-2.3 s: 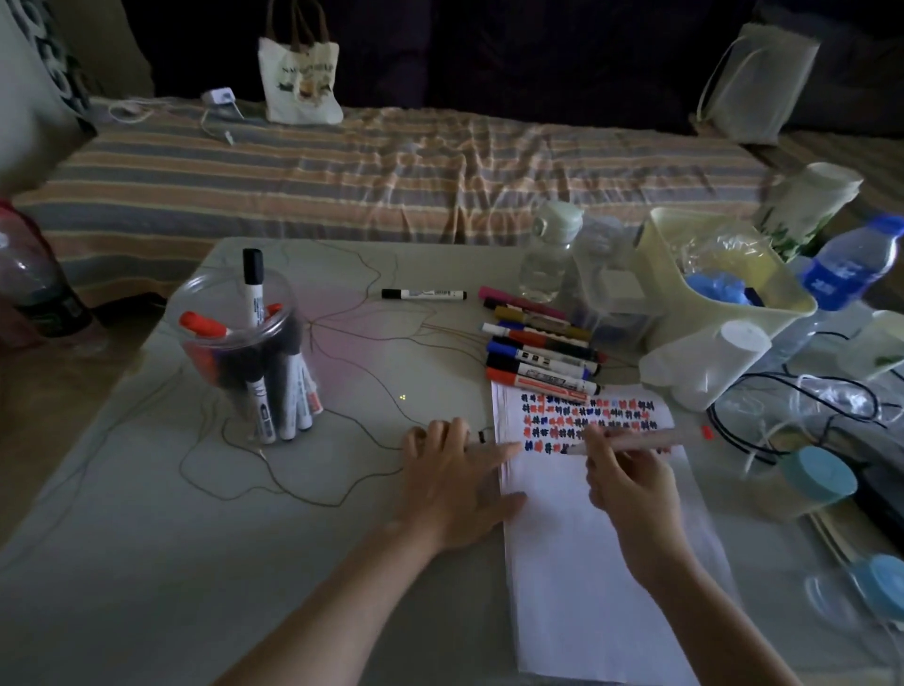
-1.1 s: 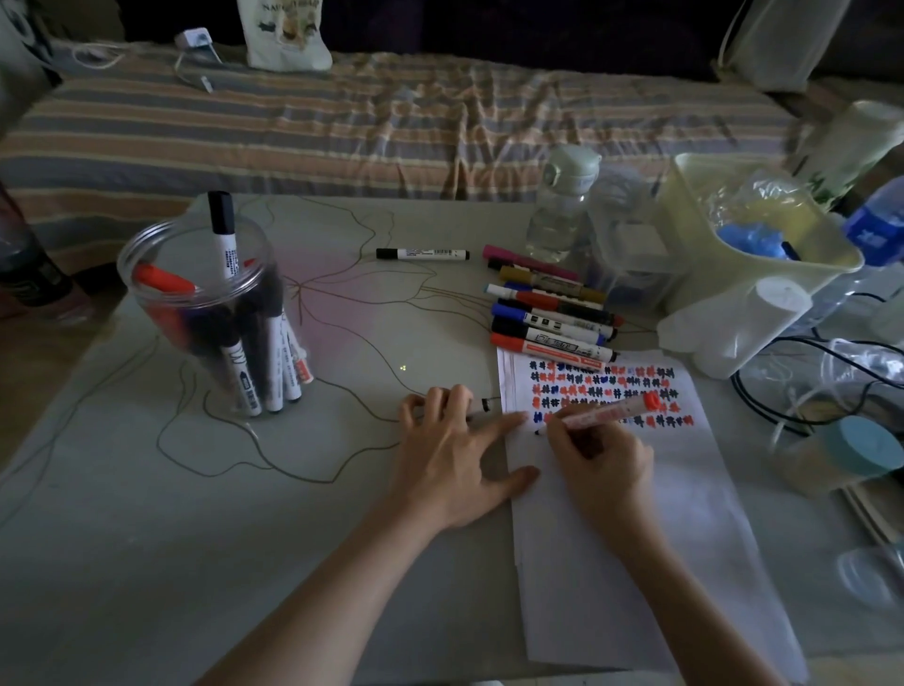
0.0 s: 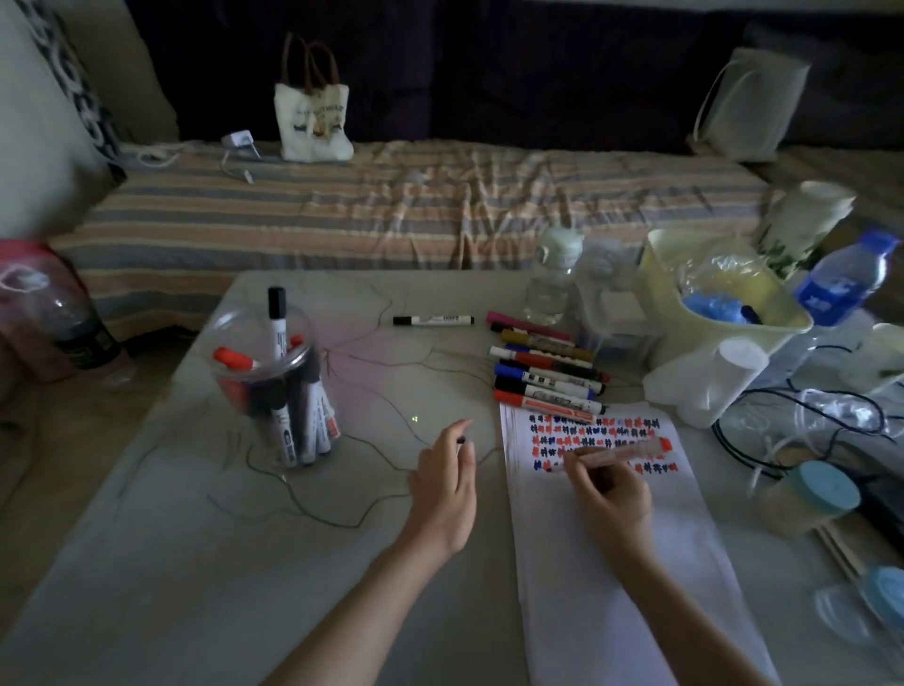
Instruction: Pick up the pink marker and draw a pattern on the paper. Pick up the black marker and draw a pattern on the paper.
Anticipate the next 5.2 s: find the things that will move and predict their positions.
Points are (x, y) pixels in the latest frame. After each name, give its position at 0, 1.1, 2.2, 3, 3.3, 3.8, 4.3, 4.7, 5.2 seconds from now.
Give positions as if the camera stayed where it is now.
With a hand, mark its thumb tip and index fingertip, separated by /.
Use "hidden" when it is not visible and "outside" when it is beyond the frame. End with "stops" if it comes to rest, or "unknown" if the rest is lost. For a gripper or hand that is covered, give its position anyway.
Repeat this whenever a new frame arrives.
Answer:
pink marker with white barrel and orange-red end: (616, 455) (564, 488) (514, 473) (527, 351) hidden hidden hidden hidden hidden
small clear marker cap: (462, 441) (487, 478) (464, 452) hidden hidden hidden hidden hidden hidden
black whiteboard marker: (434, 320) (434, 320) (434, 320) (434, 320) (434, 320) (430, 355) (494, 450) (539, 514) (579, 526)
black marker cap: (403, 320) (403, 320) (403, 320) (403, 320) (403, 320) (401, 355) (464, 429) (503, 482) (415, 436)
left hand: (467, 441)/(476, 422) (478, 475)/(476, 468) (466, 451)/(462, 436) (433, 432)/(420, 392) (435, 437)/(419, 395) (438, 438)/(420, 398) (433, 415)/(436, 407) (491, 475)/(508, 470) (416, 428)/(429, 432)
right hand: (566, 457)/(563, 469) (530, 470)/(520, 491) (555, 483)/(544, 477) (568, 361)/(549, 343) (470, 342)/(455, 322) (436, 358)/(439, 340) (502, 462)/(492, 458) (539, 517)/(533, 548) (583, 540)/(576, 523)

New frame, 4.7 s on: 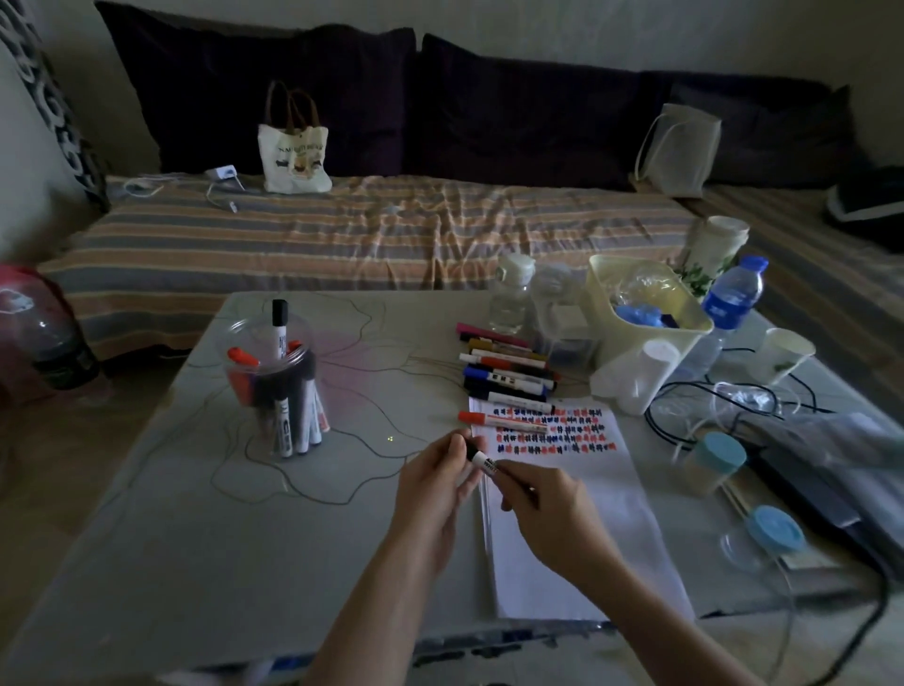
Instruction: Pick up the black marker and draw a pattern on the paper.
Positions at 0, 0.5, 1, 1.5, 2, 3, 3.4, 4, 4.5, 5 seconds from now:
black whiteboard marker: (499, 475) (530, 481) (540, 452) (548, 428) (549, 435) (546, 439) (545, 440) (569, 401) (532, 452) (513, 451)
black marker cap: (469, 448) (396, 419) (441, 442) (447, 449) (448, 449) (448, 450) (448, 451) (426, 415) (434, 459) (443, 456)
left hand: (460, 444)/(473, 440) (397, 412)/(408, 414) (483, 469)/(476, 443) (495, 488)/(484, 454) (496, 488)/(484, 452) (496, 488)/(485, 451) (496, 488)/(485, 452) (436, 413)/(446, 400) (432, 459)/(432, 454) (439, 454)/(441, 451)
right hand: (498, 472)/(493, 497) (533, 491)/(528, 480) (550, 462)/(548, 416) (515, 434)/(510, 452) (511, 445)/(515, 460) (511, 445)/(517, 463) (513, 446)/(519, 464) (524, 402)/(523, 415) (504, 435)/(490, 447) (482, 435)/(471, 455)

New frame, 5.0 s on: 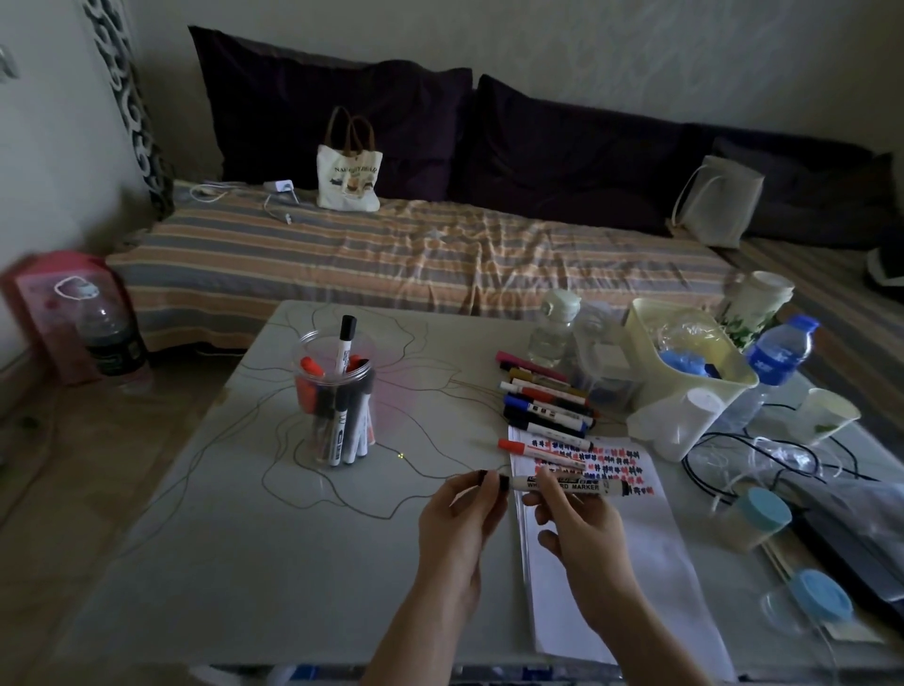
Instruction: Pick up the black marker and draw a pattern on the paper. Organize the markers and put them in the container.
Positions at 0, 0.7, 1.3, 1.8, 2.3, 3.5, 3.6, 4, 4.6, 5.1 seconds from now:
black whiteboard marker: (568, 485) (527, 467) (287, 308) (316, 328) (340, 365) hidden hidden hidden hidden hidden
black marker cap: (497, 482) (458, 455) (246, 275) (309, 295) (340, 356) hidden hidden hidden hidden hidden
left hand: (493, 480)/(494, 477) (463, 454)/(466, 453) (264, 283)/(251, 261) (319, 304)/(312, 285) (321, 316)/(320, 339) (411, 375)/(393, 313) (473, 371)/(458, 316) (533, 464)/(557, 404) (534, 435)/(545, 372) (522, 448)/(529, 383)
right hand: (540, 466)/(526, 484) (497, 459)/(490, 463) (371, 366)/(381, 343) (297, 414)/(373, 337) (308, 407)/(366, 334) (506, 483)/(514, 439) (557, 489)/(568, 450) (560, 472)/(585, 426) (543, 426)/(569, 383) (528, 441)/(553, 390)

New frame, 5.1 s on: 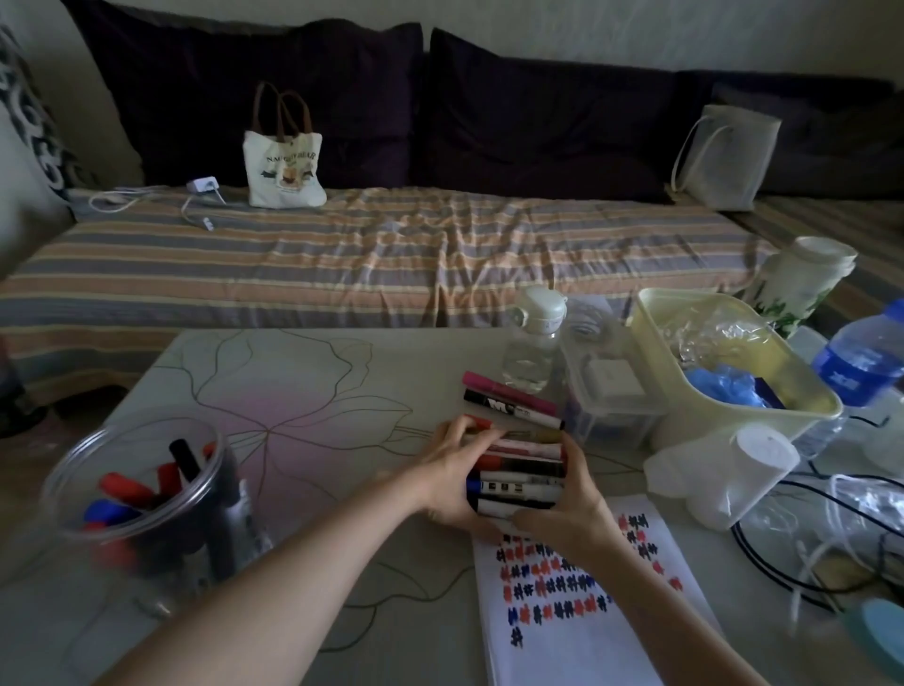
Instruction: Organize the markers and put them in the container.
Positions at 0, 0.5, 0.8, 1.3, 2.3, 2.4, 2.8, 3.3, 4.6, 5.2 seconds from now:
pink marker with white barrel and orange-red end: hidden (452, 428) (452, 428) (452, 428) (367, 513) (365, 510) (362, 510) hidden (348, 528) (348, 528)
red-capped whiteboard marker: (511, 525) (407, 552) (365, 603) (337, 650) (310, 658) (311, 660) (302, 681) outside stops
bunch of assorted markers: (517, 474) (420, 508) (392, 545) (375, 575) (366, 577) (365, 580) (361, 581) (375, 588) (345, 598) (345, 598)
magenta marker and slim black marker pair: (511, 399) (511, 399) (511, 399) (511, 399) (495, 396) (491, 396) (489, 424) (364, 479) (371, 505) (371, 505)
white paper sheets with marker patterns: (586, 615) (594, 635) (633, 654) (607, 643) (607, 643) (607, 643) (607, 643) (607, 643) outside outside
left hand: (496, 529)/(503, 425) (418, 560)/(439, 454) (379, 606)/(409, 485) (375, 646)/(405, 493) (361, 659)/(402, 482) (359, 662)/(400, 483) (395, 631)/(399, 485) (376, 488)/(369, 444) (507, 616)/(511, 539) (542, 579)/(521, 508)
right hand: (501, 526)/(535, 438) (525, 532)/(519, 486) (572, 548)/(559, 506) (436, 491)/(428, 475) (511, 424)/(503, 386) (499, 420)/(499, 389) (484, 440)/(498, 411) (381, 472)/(366, 471) (662, 680)/(695, 625) outside/(741, 636)

